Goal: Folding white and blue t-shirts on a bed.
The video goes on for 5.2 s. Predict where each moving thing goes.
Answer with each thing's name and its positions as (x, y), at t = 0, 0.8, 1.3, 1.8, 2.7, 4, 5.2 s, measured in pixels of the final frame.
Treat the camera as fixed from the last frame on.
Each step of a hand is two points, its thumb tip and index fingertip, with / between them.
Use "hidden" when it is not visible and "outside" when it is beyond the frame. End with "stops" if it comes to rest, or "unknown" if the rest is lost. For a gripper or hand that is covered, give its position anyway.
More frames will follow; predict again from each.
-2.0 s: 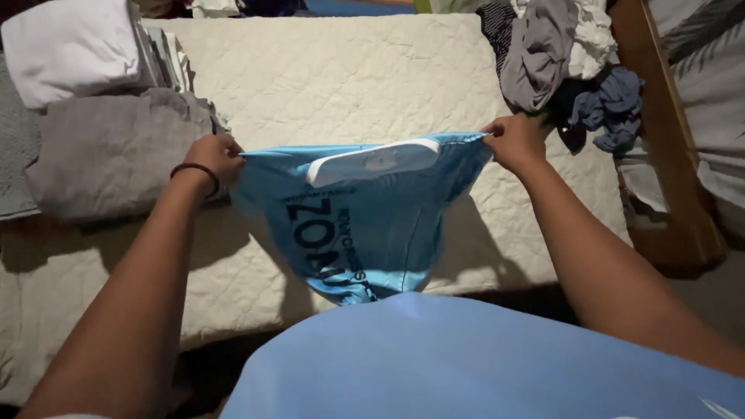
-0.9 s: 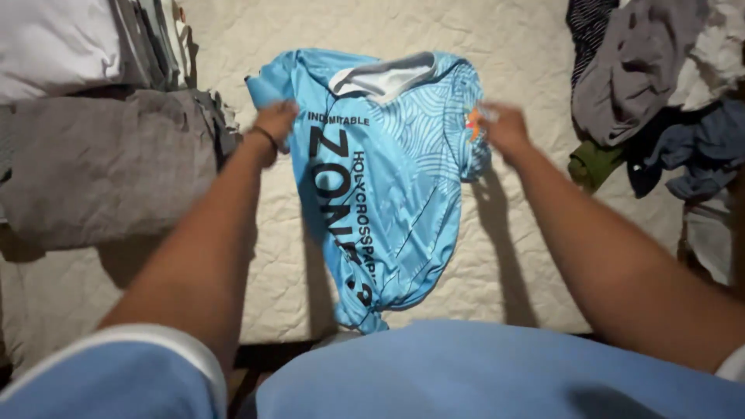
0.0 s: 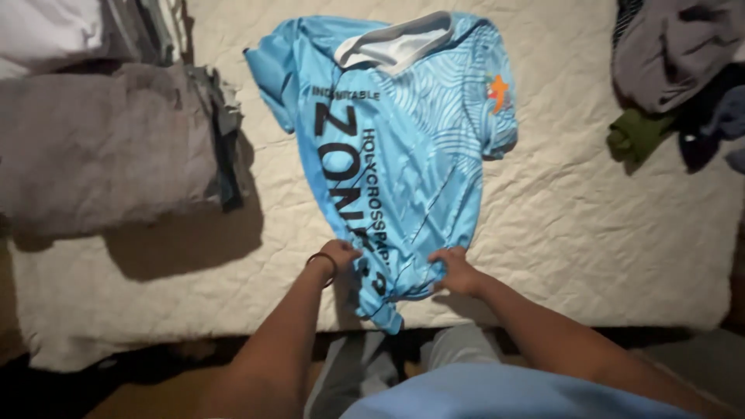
light blue printed jersey: (393, 157) (394, 152) (411, 146) (393, 180) (386, 215) (394, 249) (391, 216)
left hand: (361, 256)/(352, 257) (401, 217)/(394, 216) (407, 218)/(392, 187) (362, 142)/(369, 157) (363, 269)/(373, 218) (412, 259)/(367, 242) (218, 223)/(234, 218)
right hand: (433, 287)/(430, 258) (430, 240)/(439, 209) (515, 136)/(507, 141) (515, 162)/(531, 121) (487, 208)/(487, 191) (478, 268)/(498, 265) (643, 250)/(633, 227)

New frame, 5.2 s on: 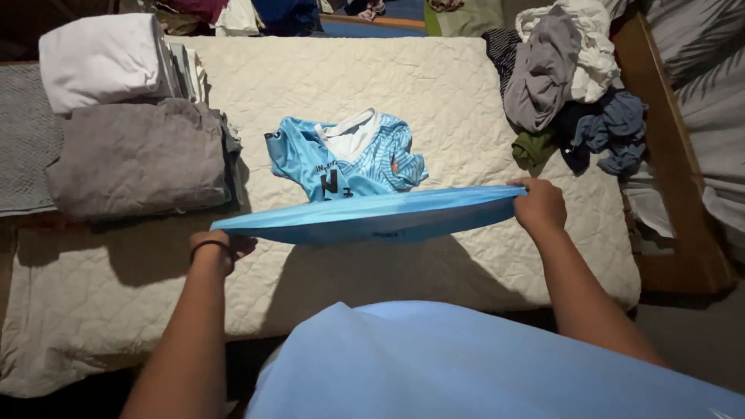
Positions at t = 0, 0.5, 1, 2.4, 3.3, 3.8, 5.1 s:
light blue printed jersey: (355, 192) (356, 197) (358, 215) (368, 114) (362, 213) (358, 64) (371, 212)
left hand: (225, 229)/(237, 226) (217, 216)/(218, 214) (218, 273)/(215, 266) (191, 166)/(188, 161) (250, 308)/(250, 308) (108, 58)/(101, 31) (265, 322)/(265, 320)
right hand: (520, 197)/(512, 185) (510, 210)/(491, 201) (525, 235)/(508, 219) (558, 184)/(540, 173) (504, 250)/(498, 256) (662, 33)/(623, 6) (519, 313)/(501, 294)

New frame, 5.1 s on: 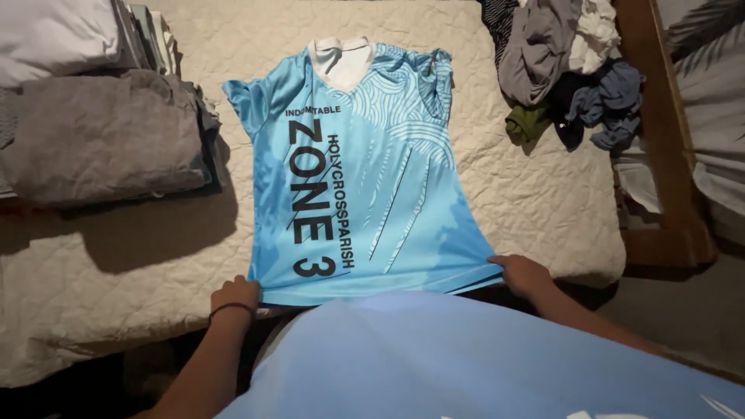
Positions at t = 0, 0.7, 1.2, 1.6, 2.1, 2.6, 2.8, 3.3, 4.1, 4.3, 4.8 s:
light blue printed jersey: (359, 180) (357, 182) (357, 182) (357, 182) (351, 174) (350, 167) (351, 158) (347, 153) (353, 160) stops
left hand: (253, 293)/(253, 291) (265, 293)/(257, 290) (268, 176)/(261, 182) (261, 139)/(255, 145) (251, 107)/(255, 86) (225, 87)/(212, 97) (233, 95)/(205, 100) (258, 94)/(233, 74) (269, 77)/(270, 78) (273, 76)/(282, 74) (295, 89)/(299, 81)
right hand: (507, 277)/(490, 258) (486, 264)/(492, 256) (423, 192)/(429, 189) (394, 161)/(395, 157) (391, 154)/(388, 139) (384, 159)/(386, 138) (386, 160)/(389, 138) (383, 157)/(389, 136) (383, 156)/(392, 144) (381, 158)/(391, 139) (359, 122)/(369, 119)

